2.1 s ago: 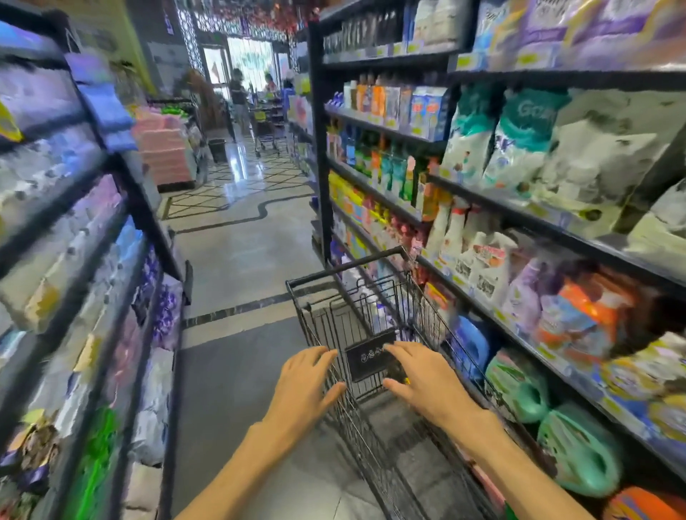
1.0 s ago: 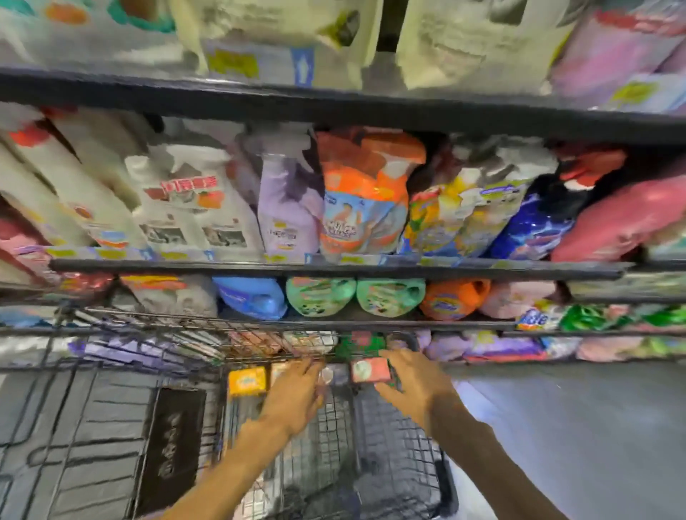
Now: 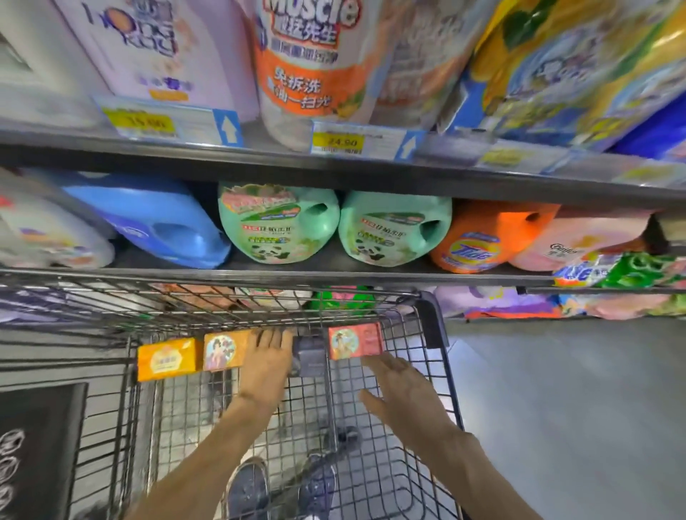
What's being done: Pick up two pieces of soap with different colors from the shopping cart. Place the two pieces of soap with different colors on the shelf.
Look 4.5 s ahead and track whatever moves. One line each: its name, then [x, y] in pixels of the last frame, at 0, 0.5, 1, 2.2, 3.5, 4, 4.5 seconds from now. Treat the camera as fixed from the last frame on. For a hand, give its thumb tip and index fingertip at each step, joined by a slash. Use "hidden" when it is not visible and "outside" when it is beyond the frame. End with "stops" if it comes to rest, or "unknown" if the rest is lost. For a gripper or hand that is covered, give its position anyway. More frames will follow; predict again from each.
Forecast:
blue-gray soap box: [308, 355] [287, 390] [271, 406] hidden hidden hidden outside
pink soap box: [355, 341] [350, 350] [345, 359] hidden hidden hidden outside
left hand: [277, 369]/[286, 326] [279, 409]/[272, 383] [265, 429]/[255, 398] unknown

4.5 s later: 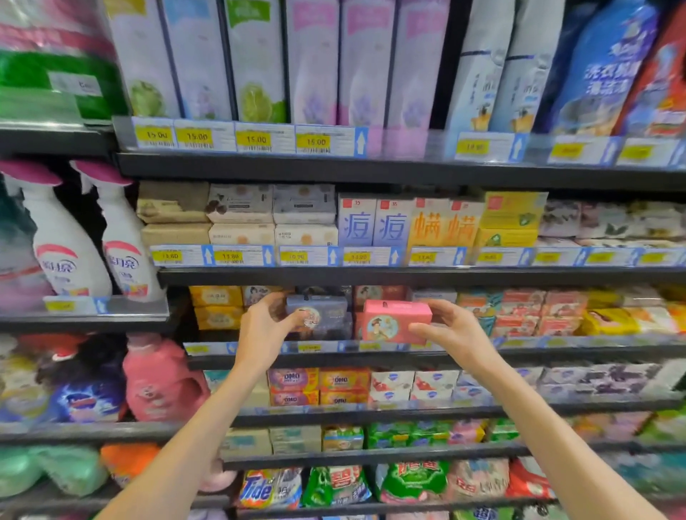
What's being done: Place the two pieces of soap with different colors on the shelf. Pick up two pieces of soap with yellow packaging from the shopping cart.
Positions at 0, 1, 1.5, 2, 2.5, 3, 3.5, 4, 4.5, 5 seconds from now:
pink soap box: [397, 322] [381, 305] [381, 305] [380, 303] [371, 306] [371, 306] hidden hidden hidden hidden
left hand: [306, 310]/[291, 293] [311, 300]/[295, 303] [312, 299]/[296, 297] [312, 300]/[297, 293] [291, 321]/[279, 304] outside/[50, 501] unknown
right hand: [411, 328]/[415, 309] [393, 309]/[407, 288] [395, 308]/[405, 289] [397, 310]/[404, 297] [356, 329]/[355, 314] [169, 448]/[160, 419] outside unknown

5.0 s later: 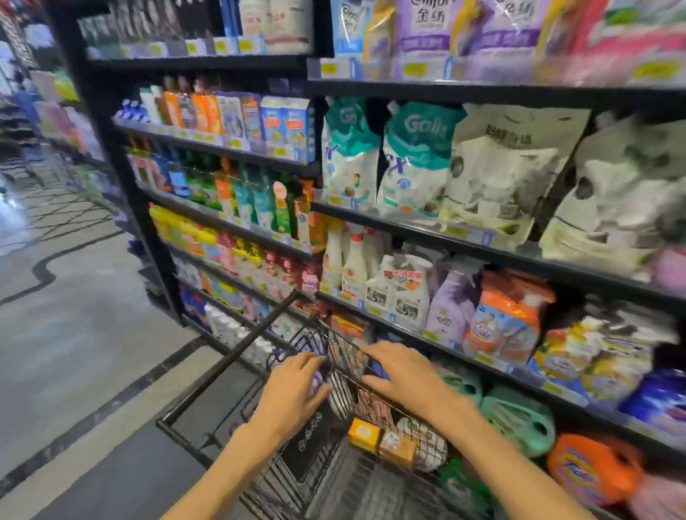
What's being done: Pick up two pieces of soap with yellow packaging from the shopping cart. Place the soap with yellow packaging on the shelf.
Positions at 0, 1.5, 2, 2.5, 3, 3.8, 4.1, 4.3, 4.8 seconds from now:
bright yellow soap box: [364, 434] [365, 429] [365, 428] [364, 427] [374, 416] [519, 366] outside outside hidden
orange soap box with a portrait: [398, 448] [398, 448] [398, 444] [398, 449] [407, 445] [602, 445] outside outside hidden
left hand: [332, 384]/[324, 356] [368, 436]/[354, 424] [363, 433]/[356, 421] [362, 427]/[355, 421] [367, 421]/[367, 408] [499, 365]/[506, 342] outside outside unknown
right hand: [363, 376]/[360, 343] [395, 452]/[402, 444] [405, 438]/[410, 446] [402, 442]/[404, 448] [414, 443]/[416, 443] [625, 462]/[652, 457] outside unknown

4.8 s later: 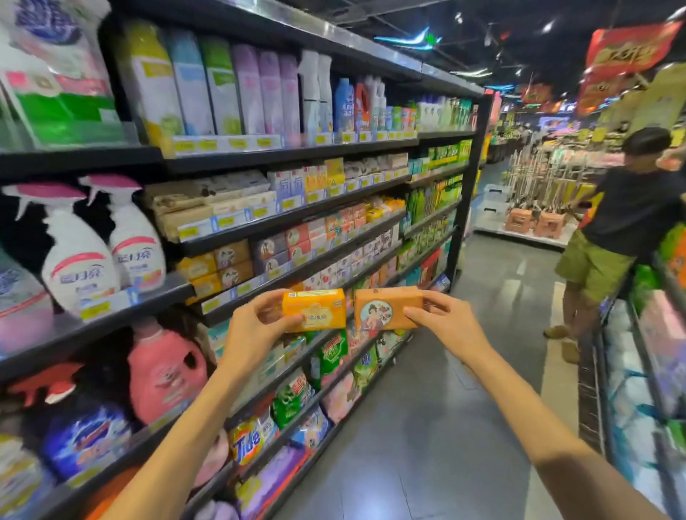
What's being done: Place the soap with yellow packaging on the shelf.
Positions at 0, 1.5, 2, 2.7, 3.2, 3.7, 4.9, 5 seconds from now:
bright yellow soap box: [314, 310] [211, 285] [209, 293] [210, 293] [223, 277] [217, 284] [211, 294] [211, 293]
orange soap box with a portrait: [388, 309] [250, 264] [242, 272] stops
left hand: [302, 321]/[295, 297] [217, 279]/[200, 270] [212, 289]/[198, 277] [214, 288]/[196, 278] [226, 271]/[214, 257] [216, 278]/[208, 266] [216, 309]/[214, 290] [214, 308]/[213, 290]
right hand: [408, 314]/[412, 296] [261, 260]/[260, 251] [253, 267]/[254, 258] [250, 272]/[244, 265] [252, 270]/[247, 266] [256, 271]/[249, 267] [253, 274]/[248, 272] [253, 275]/[248, 272]

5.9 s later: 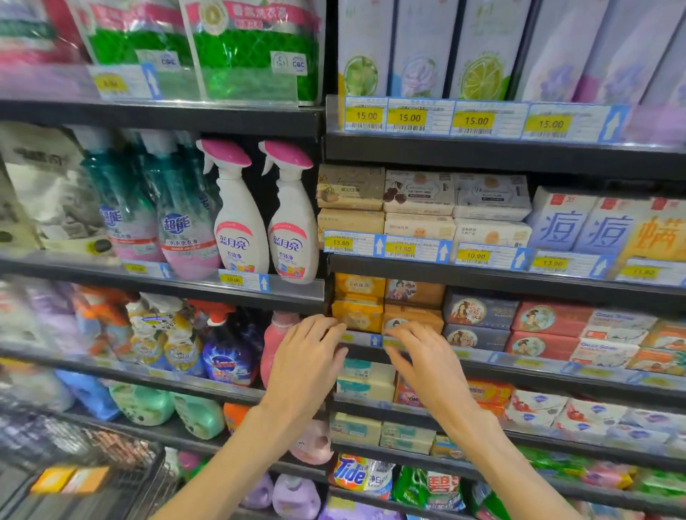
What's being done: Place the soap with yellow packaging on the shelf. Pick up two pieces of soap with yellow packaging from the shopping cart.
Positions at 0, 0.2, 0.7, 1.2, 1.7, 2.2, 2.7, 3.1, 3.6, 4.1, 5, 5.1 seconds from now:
bright yellow soap box: [53, 479] [53, 479] [53, 479] [53, 479] [53, 479] [53, 479] [53, 479] [53, 481] [40, 495] [25, 499] outside outside
orange soap box with a portrait: [87, 480] [87, 480] [87, 480] [87, 480] [87, 480] [87, 480] [87, 480] [87, 480] [85, 482] [95, 490] [64, 490] [56, 488]
left hand: [342, 348]/[343, 327] [289, 377]/[286, 352] outside outside outside outside outside/[22, 461] [43, 482]/[59, 467] [25, 506]/[39, 486] [13, 511]/[23, 491] outside outside
right hand: [391, 348]/[389, 332] [334, 375]/[335, 347] [21, 500]/[44, 443] outside outside outside [5, 473]/[28, 461] [34, 497]/[57, 475] [66, 482]/[79, 473] [78, 485]/[95, 475] [54, 487]/[53, 478] [23, 495]/[48, 475]

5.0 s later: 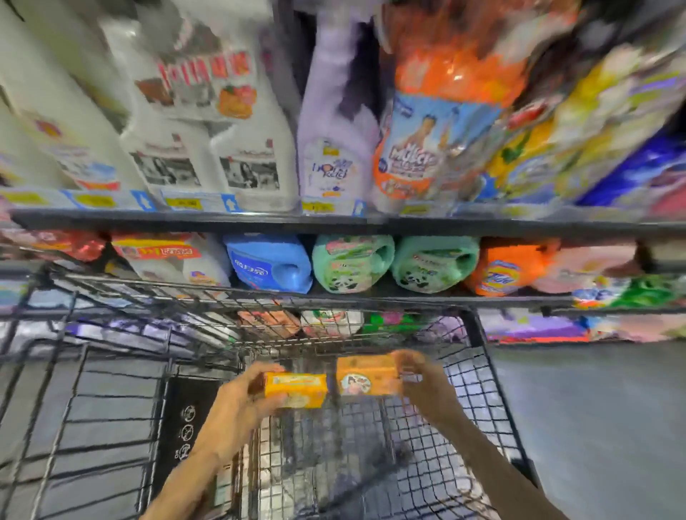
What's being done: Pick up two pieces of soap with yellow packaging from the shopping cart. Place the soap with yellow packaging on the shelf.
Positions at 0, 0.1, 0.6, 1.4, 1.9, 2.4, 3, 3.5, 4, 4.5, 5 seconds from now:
bright yellow soap box: [296, 390] [315, 387] outside hidden outside outside outside outside outside outside outside
orange soap box with a portrait: [369, 375] [396, 377] outside hidden outside outside outside outside outside outside outside
left hand: [286, 401]/[285, 375] [304, 400]/[301, 369] outside unknown
right hand: [397, 377]/[393, 369] [421, 397]/[425, 368] outside unknown

